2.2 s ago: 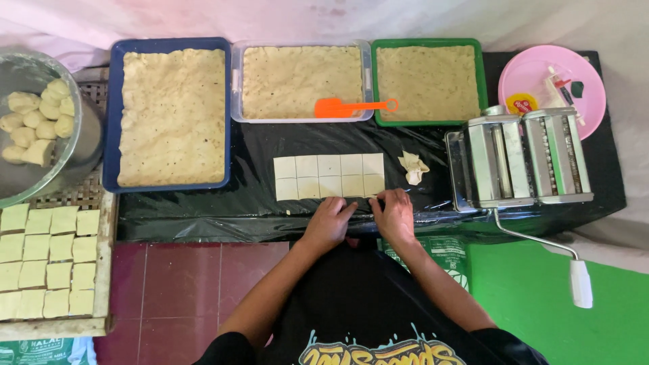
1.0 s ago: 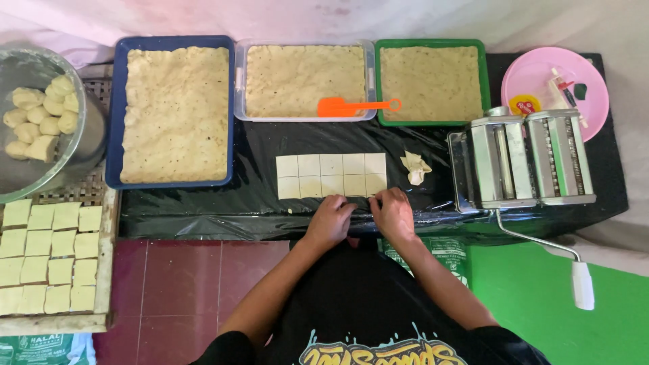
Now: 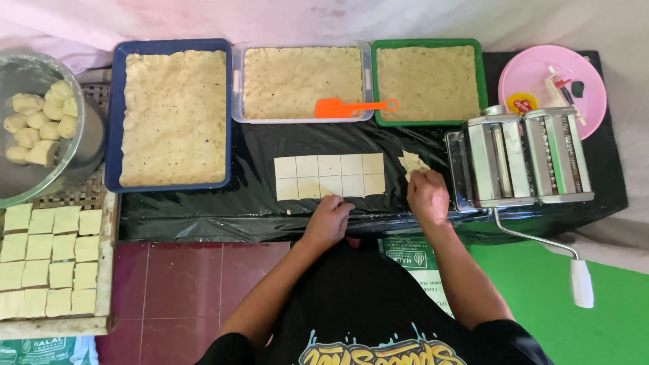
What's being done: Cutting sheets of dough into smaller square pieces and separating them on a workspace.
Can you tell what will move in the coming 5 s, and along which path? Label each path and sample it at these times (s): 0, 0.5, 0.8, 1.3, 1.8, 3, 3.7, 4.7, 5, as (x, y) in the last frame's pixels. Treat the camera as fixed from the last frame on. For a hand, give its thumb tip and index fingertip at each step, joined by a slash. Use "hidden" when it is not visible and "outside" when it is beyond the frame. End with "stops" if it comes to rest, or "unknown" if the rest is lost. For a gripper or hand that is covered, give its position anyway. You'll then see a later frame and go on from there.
left hand: (347, 214)/(353, 208) (346, 214)/(351, 209) (341, 217)/(349, 213) (293, 202)/(301, 200) (276, 192)/(283, 187) stops
right hand: (413, 178)/(414, 183) (392, 196)/(393, 194) (365, 202)/(366, 195) (356, 206)/(360, 200) (357, 205)/(362, 205) (332, 214)/(335, 213) (349, 203)/(352, 202) stops

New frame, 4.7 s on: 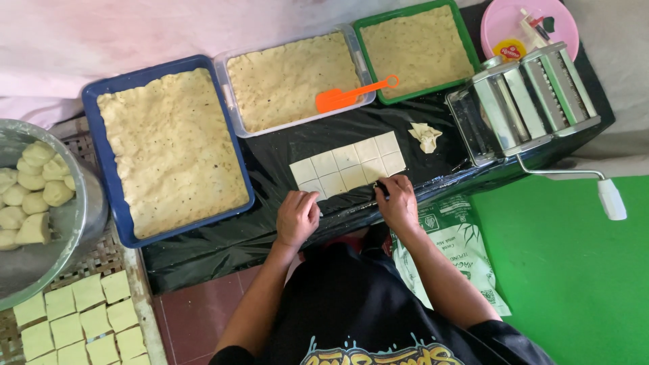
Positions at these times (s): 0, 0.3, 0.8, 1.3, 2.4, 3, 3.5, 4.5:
right hand: (377, 190)/(381, 181) (374, 191)/(378, 185) (369, 191)/(373, 186) (366, 193)/(370, 188) (424, 147)/(424, 144) (427, 141)/(433, 138) (424, 137)/(429, 136) (427, 131)/(432, 133)

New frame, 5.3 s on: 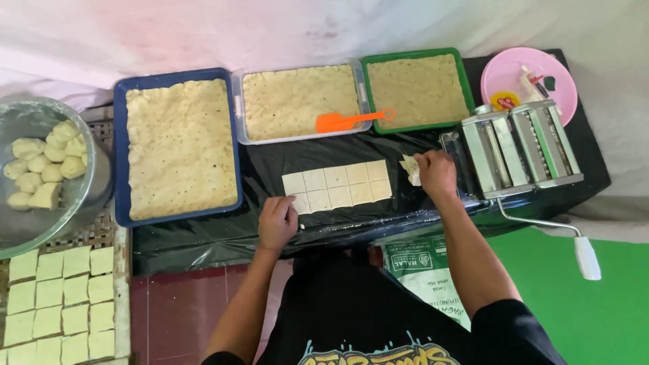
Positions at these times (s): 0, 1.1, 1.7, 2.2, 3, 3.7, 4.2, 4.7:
right hand: (416, 156)/(423, 162) (418, 165)/(418, 163) (414, 163)/(421, 165) (417, 163)/(421, 161) (413, 166)/(415, 164) (416, 160)/(417, 160) (408, 159)/(416, 160) (400, 161)/(395, 155)

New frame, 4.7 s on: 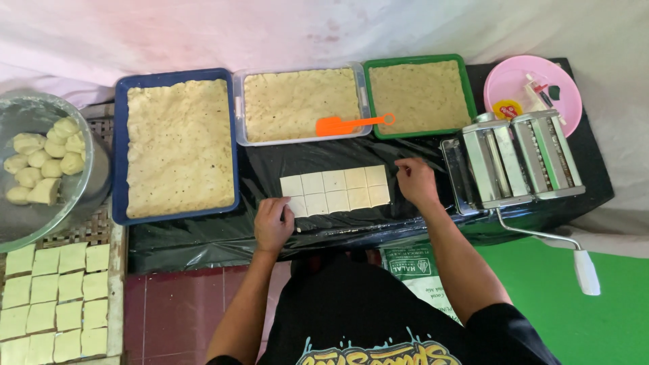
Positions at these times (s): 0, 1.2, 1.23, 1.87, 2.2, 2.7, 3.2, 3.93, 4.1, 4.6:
square dough piece: (376, 175) (376, 175) (376, 175) (376, 175) (373, 178) (372, 178) (350, 187) (341, 203) stops
left hand: (285, 206)/(289, 200) (284, 207)/(288, 202) (284, 207)/(288, 202) (285, 207)/(289, 203) (284, 207)/(289, 203) (287, 204)/(291, 198) (313, 191)/(337, 183) (308, 199)/(326, 187) stops
right hand: (401, 169)/(397, 163) (383, 174)/(387, 165) (383, 174)/(386, 166) (379, 171)/(384, 167) (376, 175)/(382, 166) (376, 175)/(373, 166) (353, 193)/(345, 180) (389, 193)/(386, 186) (387, 195)/(385, 187) (383, 191)/(385, 184)

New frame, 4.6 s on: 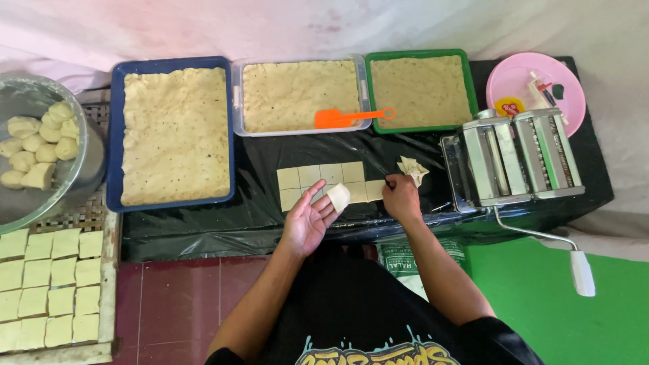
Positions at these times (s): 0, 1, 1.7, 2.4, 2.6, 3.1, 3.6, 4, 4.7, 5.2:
square dough piece: (375, 191) (373, 191) (381, 194) (337, 202) (330, 204) (324, 200) (314, 196) (309, 196) stops
left hand: (306, 192)/(323, 180) (307, 193)/(323, 182) (307, 195)/(323, 183) (300, 200)/(315, 187) (293, 204)/(308, 190) (289, 199)/(305, 185) (283, 195)/(300, 182) (280, 193)/(298, 182) (279, 194)/(296, 183) (276, 199)/(293, 186)
right hand: (386, 186)/(388, 179) (381, 187)/(383, 183) (385, 188)/(383, 182) (366, 178)/(364, 167) (359, 169)/(359, 158) (360, 170)/(361, 161) (361, 173)/(361, 159) (362, 174)/(363, 160) (357, 170)/(362, 164) (354, 165)/(355, 163)

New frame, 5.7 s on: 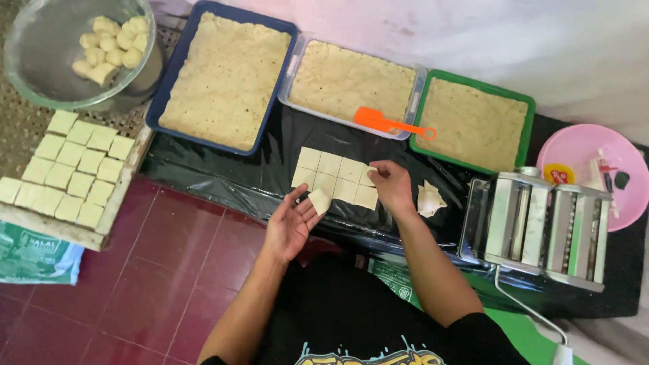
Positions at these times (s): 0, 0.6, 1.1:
square dough piece: (319, 201) (316, 215) (246, 254)
square dough piece: (368, 176) (370, 173) (289, 202)
left hand: (287, 196)/(304, 184) (283, 216)/(299, 202) (213, 267)/(229, 245)
right hand: (371, 174)/(372, 165) (377, 170)/(381, 156) (291, 192)/(286, 182)

